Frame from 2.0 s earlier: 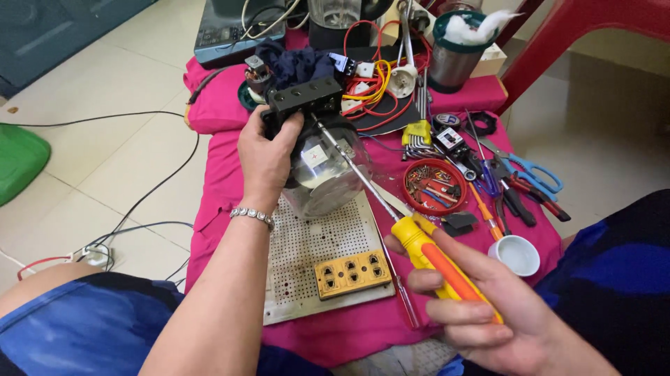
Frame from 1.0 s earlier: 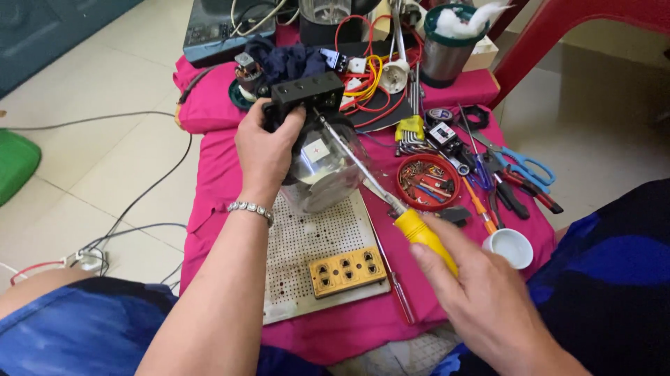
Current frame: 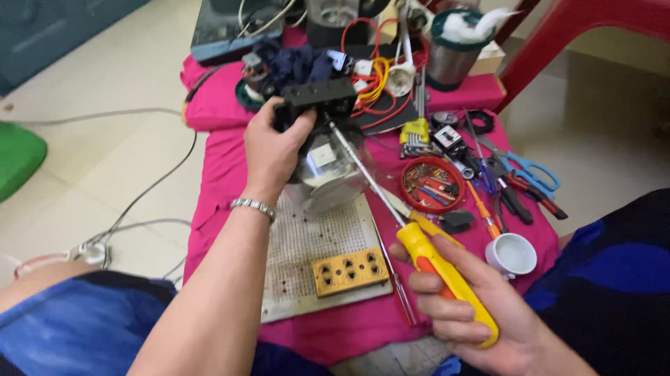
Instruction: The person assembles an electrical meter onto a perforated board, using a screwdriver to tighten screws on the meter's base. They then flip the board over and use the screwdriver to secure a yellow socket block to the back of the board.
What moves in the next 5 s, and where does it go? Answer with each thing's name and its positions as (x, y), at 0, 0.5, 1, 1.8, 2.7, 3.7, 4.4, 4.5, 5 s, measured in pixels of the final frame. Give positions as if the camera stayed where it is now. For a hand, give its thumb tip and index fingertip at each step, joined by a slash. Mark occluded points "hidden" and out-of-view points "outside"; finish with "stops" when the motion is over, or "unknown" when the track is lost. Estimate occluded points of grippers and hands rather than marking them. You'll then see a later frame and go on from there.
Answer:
electric meter with clear dome: (325, 150) (323, 150) (313, 148) (312, 146) (321, 146) (317, 148) (321, 152) (318, 150) (311, 149)
large yellow and red screwdriver: (412, 234) (409, 231) (399, 223) (404, 216) (413, 219) (404, 225) (402, 236) (404, 234) (397, 229)
left hand: (307, 116)/(299, 112) (303, 115)/(296, 114) (293, 114)/(286, 111) (288, 114)/(283, 101) (300, 114)/(293, 110) (296, 114)/(291, 109) (300, 121)/(294, 115) (298, 121)/(293, 112) (289, 120)/(285, 111)
right hand: (443, 238)/(396, 248) (418, 260)/(422, 230) (409, 263)/(409, 232) (417, 251)/(415, 222) (427, 248)/(429, 216) (413, 249)/(406, 225) (404, 263)/(401, 237) (411, 259)/(403, 230) (400, 261)/(394, 230)

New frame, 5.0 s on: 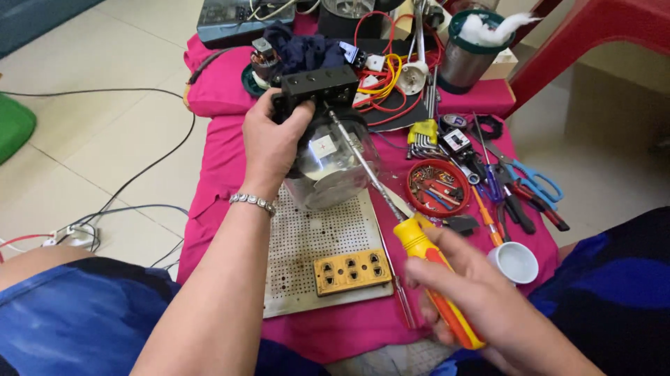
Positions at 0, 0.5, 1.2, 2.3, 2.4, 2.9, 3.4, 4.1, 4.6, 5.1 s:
electric meter with clear dome: (326, 141) (329, 141) (304, 140) (309, 154) (318, 156) (344, 172) (336, 180) (339, 179) (336, 183) (329, 186)
large yellow and red screwdriver: (408, 229) (419, 227) (432, 200) hidden hidden (393, 209) stops
left hand: (305, 109)/(302, 100) (310, 109)/(305, 101) (271, 103)/(265, 109) (249, 148)/(273, 149) (255, 154)/(286, 151) (278, 175)/(276, 180) (282, 178)/(275, 192) (281, 198)/(267, 228) (280, 204)/(258, 230) (274, 209)/(277, 190)
right hand: (415, 263)/(407, 231) (448, 232)/(403, 243) (426, 224)/(438, 202) (367, 118)/(343, 128) (374, 119)/(347, 134) (403, 137)/(362, 150) (382, 130)/(355, 160) (377, 121)/(369, 149) (366, 132)/(372, 144) (336, 161)/(356, 128)

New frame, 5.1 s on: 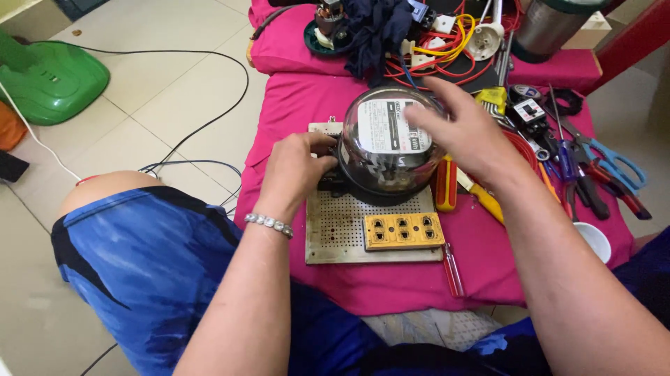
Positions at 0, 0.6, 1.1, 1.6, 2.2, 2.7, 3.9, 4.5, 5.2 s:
left hand: (328, 164)/(332, 146) (334, 163)/(334, 147) (333, 147)/(330, 144) (330, 144)/(327, 142) (326, 149)/(325, 149) (329, 153)/(332, 143) (339, 147)/(335, 145) (337, 148)/(334, 148) (343, 158)/(345, 134)
right hand: (402, 112)/(423, 84) (367, 174)/(396, 84) (467, 99)/(468, 85) (457, 144)/(455, 137) (449, 144)/(449, 136) (447, 151)/(448, 139) (454, 155)/(454, 147) (457, 145)/(454, 145) (461, 132)/(443, 123)

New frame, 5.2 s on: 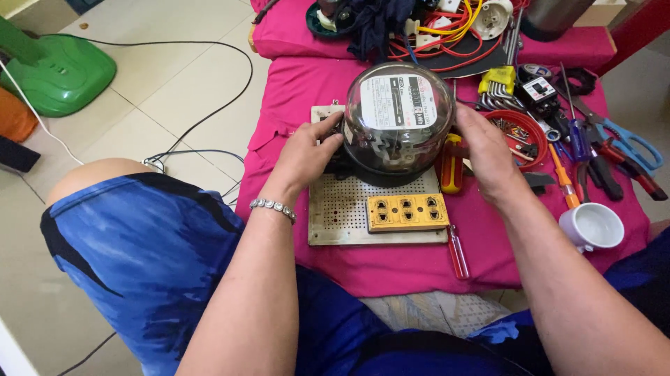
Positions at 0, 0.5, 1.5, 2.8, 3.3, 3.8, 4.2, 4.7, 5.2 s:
left hand: (341, 141)/(343, 118) (339, 141)/(338, 116) (332, 99)/(337, 114) (310, 78)/(309, 86) (341, 154)/(351, 176) (336, 139)/(335, 149) (308, 135)/(314, 150) (322, 151)/(319, 138) (323, 150)/(320, 141)
right hand: (459, 109)/(441, 101) (397, 161)/(439, 94) (469, 77)/(437, 106) (480, 80)/(469, 96) (446, 139)/(441, 153) (436, 143)/(447, 151) (468, 84)/(452, 94) (459, 99)/(430, 81) (515, 91)/(490, 79)

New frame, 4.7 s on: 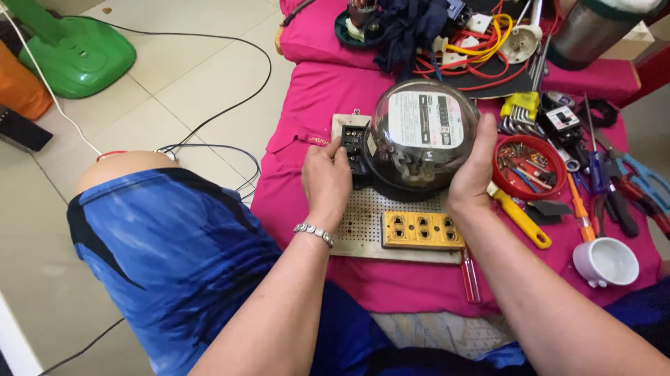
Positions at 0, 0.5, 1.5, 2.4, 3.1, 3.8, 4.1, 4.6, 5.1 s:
electric meter with clear dome: (415, 140) (418, 140) (418, 144) (410, 143) (406, 144) (398, 137) (397, 133) (401, 133) (396, 134)
left hand: (343, 154)/(340, 141) (343, 154)/(340, 145) (348, 140)/(355, 127) (332, 131)/(334, 133) (333, 121)/(339, 131) (335, 147)/(331, 158) (343, 147)/(336, 155) (382, 178)/(337, 141) (366, 200)/(334, 142)
right hand: (490, 116)/(460, 95) (548, 112)/(519, 97) (617, 93)/(576, 67) (484, 138)/(466, 154) (493, 123)/(466, 146) (474, 141)/(475, 142) (427, 270)/(426, 205) (454, 194)/(464, 165) (432, 111)/(453, 113)

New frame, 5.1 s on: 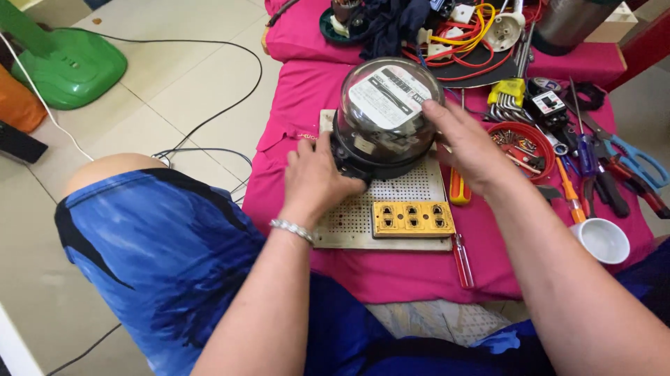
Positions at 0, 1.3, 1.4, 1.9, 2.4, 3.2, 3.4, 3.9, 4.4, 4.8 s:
electric meter with clear dome: (384, 119) (379, 102) (379, 102) (376, 99) (373, 81) (363, 59) (364, 63) (348, 54) stops
perforated board with yellow socket block: (380, 186) (380, 186) (380, 186) (380, 186) (380, 186) (380, 186) (380, 186) (380, 186) (400, 177) (410, 176)
left hand: (359, 188)/(325, 133) (405, 232)/(406, 191) (407, 231)/(406, 190) (324, 105)/(309, 122) (313, 96)/(308, 102) (304, 87)/(302, 70) (305, 88)/(301, 73) (336, 121)/(315, 126) (356, 161)/(325, 164) (357, 169)/(333, 163)
right hand: (417, 93)/(440, 97) (457, 179)/(474, 188) (459, 179)/(474, 184) (386, 164)/(436, 85) (373, 141)/(434, 58) (360, 96)/(416, 29) (362, 96)/(415, 33) (450, 163)/(465, 153) (437, 189)/(464, 182) (451, 168)/(470, 171)

